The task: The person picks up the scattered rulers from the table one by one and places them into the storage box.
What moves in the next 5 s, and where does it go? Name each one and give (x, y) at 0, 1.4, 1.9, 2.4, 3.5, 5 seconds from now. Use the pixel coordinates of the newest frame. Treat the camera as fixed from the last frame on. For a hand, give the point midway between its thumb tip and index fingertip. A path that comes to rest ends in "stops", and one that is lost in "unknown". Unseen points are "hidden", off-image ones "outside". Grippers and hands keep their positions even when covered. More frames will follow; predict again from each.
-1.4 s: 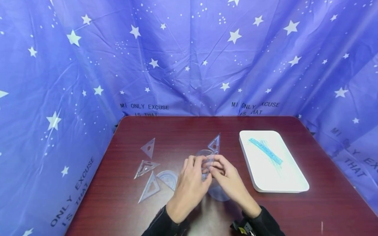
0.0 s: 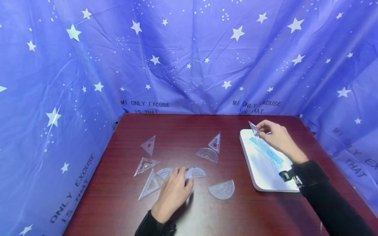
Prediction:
clear triangle ruler: (255, 129) (268, 143) hidden hidden hidden hidden
clear thin-edged triangle ruler: (145, 165) (145, 165) (145, 165) (153, 164) (156, 163) (214, 170)
left hand: (192, 175) (187, 183) (159, 166) (153, 163) (150, 167) (209, 174)
right hand: (260, 132) (273, 144) (275, 143) (268, 141) (242, 170) (208, 167)

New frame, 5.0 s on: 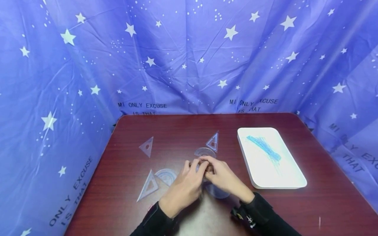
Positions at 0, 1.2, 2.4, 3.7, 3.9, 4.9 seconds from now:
clear thin-edged triangle ruler: (204, 168) (254, 139) (252, 148) hidden hidden hidden
frosted triangle ruler: (149, 186) hidden (154, 184) (154, 183) (155, 182) (192, 165)
left hand: (206, 173) (172, 173) (160, 180) (155, 190) (156, 188) (196, 168)
right hand: (205, 166) (260, 140) (259, 142) (246, 142) (243, 143) (201, 160)

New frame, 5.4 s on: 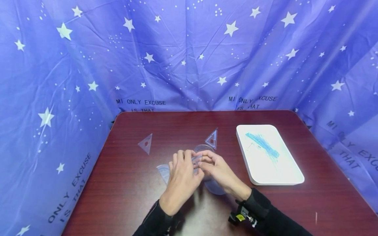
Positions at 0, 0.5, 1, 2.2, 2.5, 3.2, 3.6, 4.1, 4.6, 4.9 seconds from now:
frosted triangle ruler: (197, 164) (204, 161) (237, 149) (249, 143) (249, 143) hidden hidden hidden hidden hidden
small translucent triangle ruler: (146, 144) (146, 144) (146, 144) (146, 144) (146, 144) (150, 135) (153, 137) (155, 142) (167, 143) (184, 147)
left hand: (201, 164) (206, 163) (192, 169) (171, 161) (161, 148) (152, 139) (152, 140) (154, 146) (169, 148) (185, 151)
right hand: (199, 161) (210, 157) (240, 137) (252, 140) (253, 140) (251, 150) (252, 160) (250, 162) (237, 162) (224, 161)

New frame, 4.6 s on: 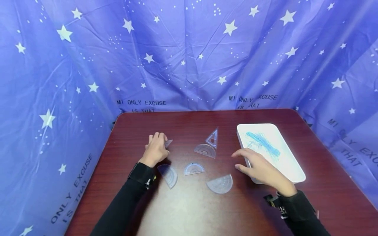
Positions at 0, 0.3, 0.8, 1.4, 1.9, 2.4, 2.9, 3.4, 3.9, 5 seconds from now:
small translucent triangle ruler: (168, 143) (184, 146) (208, 151) (212, 155) (219, 162) (244, 145) (257, 136) (252, 141) (252, 142) hidden
left hand: (169, 148) (186, 151) (210, 157) (215, 155) (216, 157) (201, 160) (193, 162) (183, 163) (184, 154) (217, 142)
right hand: (237, 161) (225, 160) (211, 156) (216, 155) (224, 155) (251, 139) (260, 136) (258, 142) (258, 143) (241, 171)

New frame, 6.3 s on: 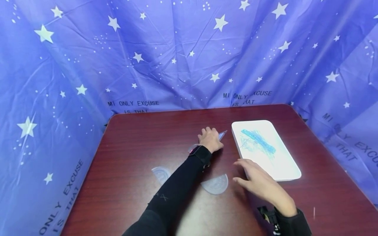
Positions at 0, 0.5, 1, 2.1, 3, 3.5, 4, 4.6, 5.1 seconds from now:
bluish triangle ruler: (221, 136) (219, 134) (230, 147) (237, 151) (249, 133) (247, 138) (246, 140) (247, 141) hidden
left hand: (221, 140) (219, 138) (231, 148) (216, 153) (173, 165) (166, 169) (167, 171) (163, 173) (167, 171)
right hand: (236, 173) (236, 162) (239, 151) (245, 145) (256, 135) (252, 140) (253, 141) (255, 139) (252, 136)

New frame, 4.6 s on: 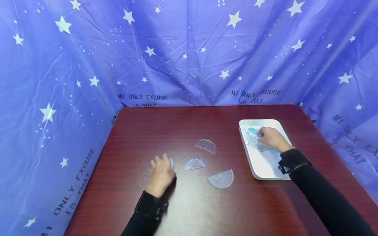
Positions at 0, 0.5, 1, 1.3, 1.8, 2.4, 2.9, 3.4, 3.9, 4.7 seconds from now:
clear plastic protractor: (170, 164) (172, 163) (184, 155) (193, 152) (204, 154) (207, 157) (231, 145) (260, 129) (265, 134) (261, 136)
left hand: (171, 166) (174, 164) (185, 157) (195, 153) (206, 157) (209, 156) (201, 156) (193, 163) (192, 164) (197, 163)
right hand: (262, 138) (260, 134) (233, 141) (217, 152) (209, 155) (213, 154) (239, 143) (266, 128) (266, 130) (265, 134)

